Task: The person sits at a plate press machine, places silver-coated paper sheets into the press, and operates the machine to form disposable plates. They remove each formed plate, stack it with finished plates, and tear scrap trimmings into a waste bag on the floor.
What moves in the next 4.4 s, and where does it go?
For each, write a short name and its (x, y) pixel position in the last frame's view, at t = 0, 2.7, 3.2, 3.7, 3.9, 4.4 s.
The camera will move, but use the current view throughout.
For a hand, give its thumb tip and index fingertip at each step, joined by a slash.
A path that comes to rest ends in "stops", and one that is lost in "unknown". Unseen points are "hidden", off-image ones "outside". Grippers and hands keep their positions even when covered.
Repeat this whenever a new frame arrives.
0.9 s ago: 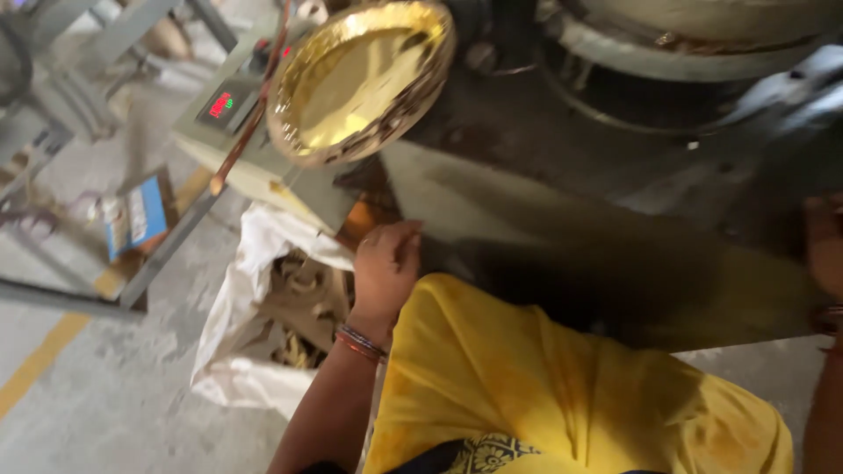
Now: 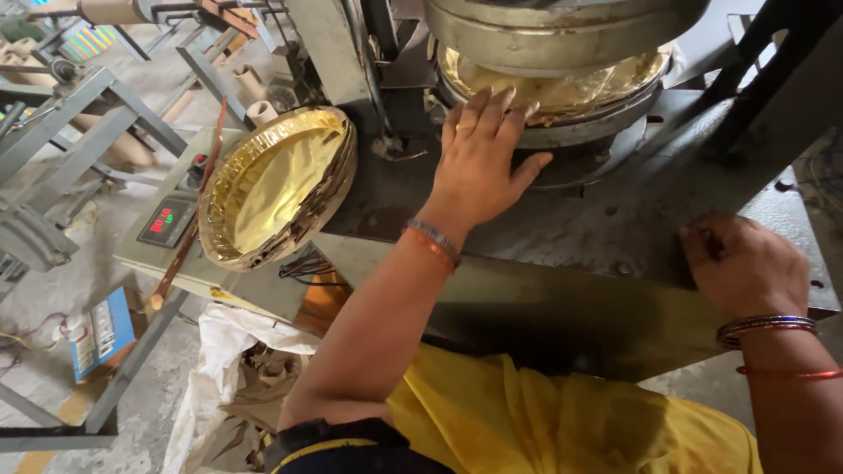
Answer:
gold paper plate: (553, 86) (22, 267) (256, 189) (251, 207) stops
gold paper scrap trimming: hidden (513, 126) (513, 126) (531, 130) (537, 130) (521, 131)
left hand: (544, 158)/(525, 99) (148, 280)/(133, 280) (290, 216)/(285, 205) (470, 198)/(413, 162) (462, 184)/(403, 150) (446, 186)/(390, 150)

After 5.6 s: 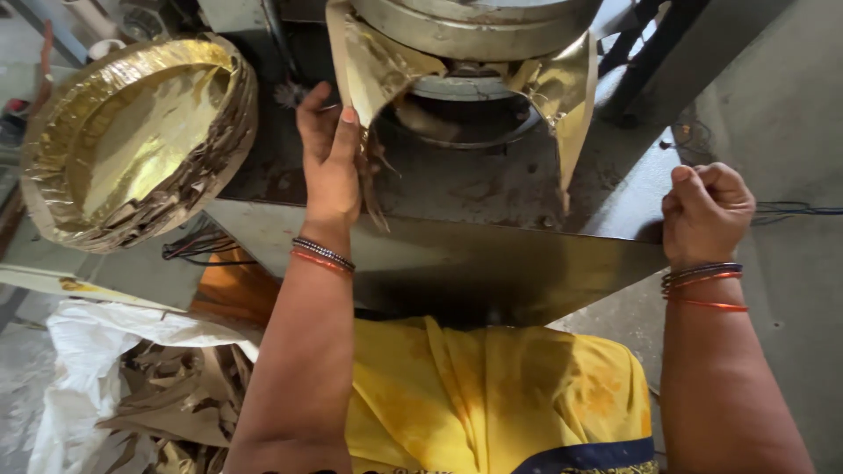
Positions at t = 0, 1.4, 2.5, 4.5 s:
gold paper scrap trimming: (428, 66) (448, 94) (540, 108) hidden
left hand: (349, 110)/(325, 84) (394, 113)/(367, 103) (531, 143)/(489, 124) (360, 223)/(363, 197)
right hand: (688, 167)/(697, 191) (740, 158)/(714, 141) (760, 164)/(718, 141) (622, 180)/(634, 207)

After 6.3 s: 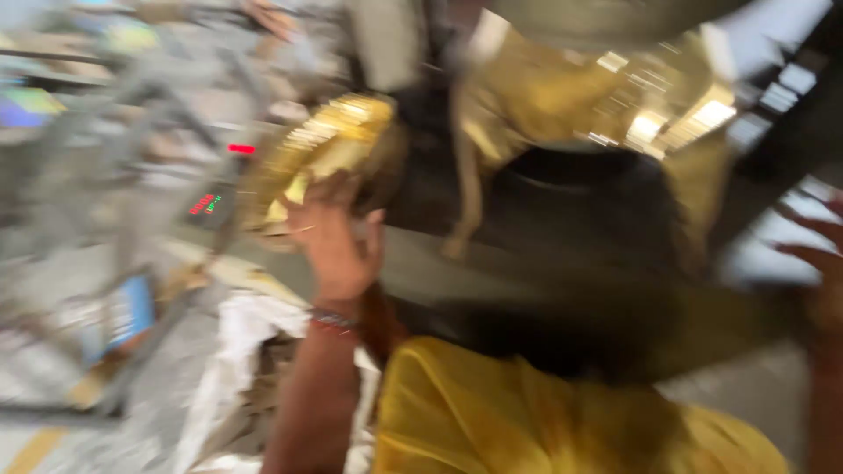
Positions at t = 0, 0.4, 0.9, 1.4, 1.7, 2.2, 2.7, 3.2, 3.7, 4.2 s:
gold paper plate: (323, 165) (308, 182) stops
gold paper scrap trimming: (593, 112) (593, 112) (593, 112) (593, 112) (563, 125) (562, 126) (544, 140) (546, 144) (536, 144) (523, 151)
left hand: (381, 212)/(352, 181) (486, 208)/(483, 196) (432, 174)/(433, 165) (433, 168)/(439, 161) (450, 163)/(448, 164) (459, 164)/(459, 170) (454, 167)/(452, 174) (442, 165)/(447, 168) stops

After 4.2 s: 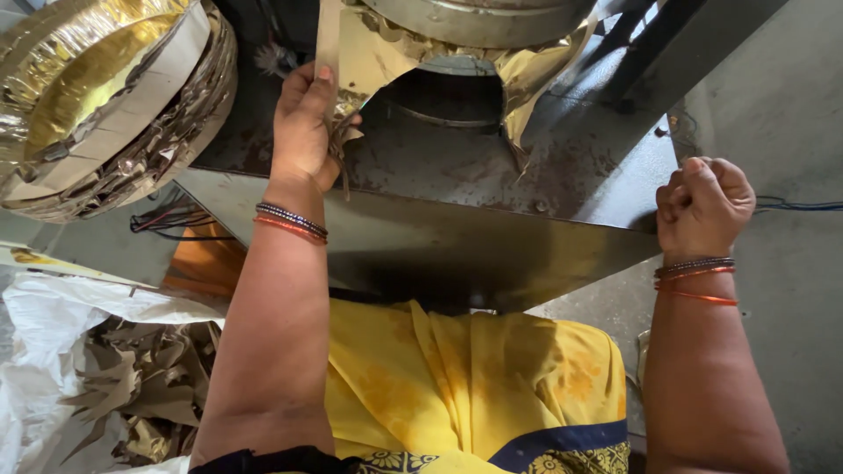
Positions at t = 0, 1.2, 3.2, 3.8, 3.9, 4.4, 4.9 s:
gold paper plate: hidden hidden hidden (522, 19) (525, 12) outside (496, 296)
gold paper scrap trimming: (428, 50) (532, 69) hidden hidden hidden hidden hidden
left hand: (323, 66)/(332, 66) (550, 100)/(537, 92) (321, 274)/(325, 256) (501, 95)/(486, 22) (508, 81)/outside (438, 100)/(447, 34) (404, 358)/(401, 347)
right hand: (707, 156)/(699, 180) (639, 171)/(651, 202) (614, 179)/(613, 189) (629, 179)/(662, 164) (635, 177)/(660, 163) (634, 168)/(663, 151) (635, 174)/(654, 159)

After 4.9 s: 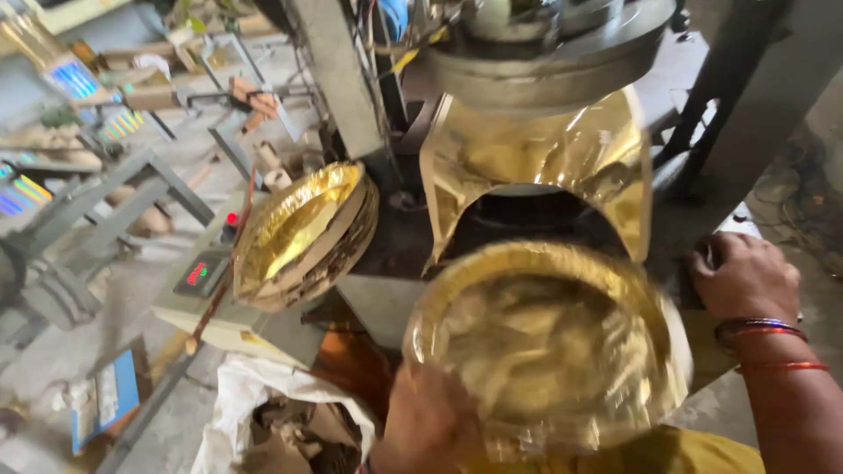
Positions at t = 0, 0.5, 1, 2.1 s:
gold paper plate: (547, 349) (525, 441) (497, 419) (519, 440)
left hand: (471, 399)/(467, 386) outside/(496, 436) outside/(511, 452) (438, 375)/(422, 347)
right hand: (684, 255)/(705, 242) (560, 435)/(551, 403) (531, 469)/(529, 457) outside/(550, 467)

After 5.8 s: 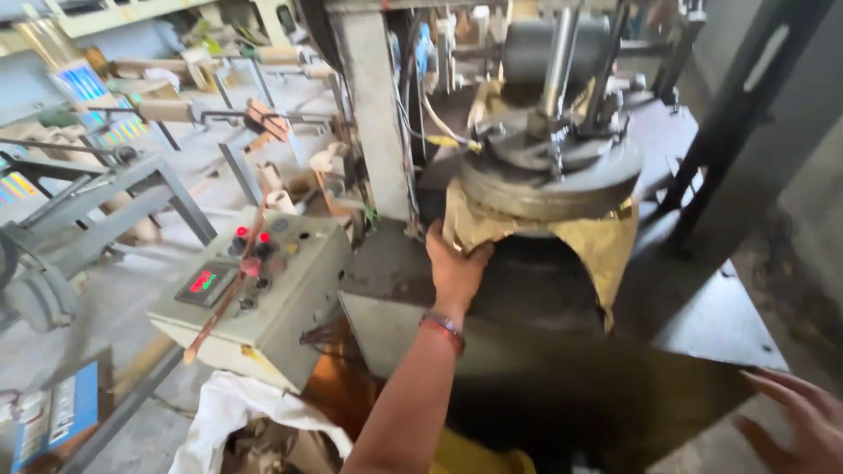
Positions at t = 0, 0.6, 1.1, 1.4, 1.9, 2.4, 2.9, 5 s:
gold paper plate: hidden hidden hidden hidden hidden hidden (530, 191) (318, 271)
gold paper scrap trimming: (547, 230) (546, 230) (510, 285) (440, 439) (187, 470) outside stops
left hand: (488, 240)/(437, 213) (477, 218)/(479, 219) (486, 306)/(480, 284) (442, 466)/(429, 424) (224, 459)/outside (320, 450)/(275, 440) (447, 302)/(443, 268) (362, 274)/(359, 269)
right hand: (716, 404)/(733, 363) (619, 246)/(611, 250) (555, 323)/(553, 319) (469, 472)/(463, 449) unknown

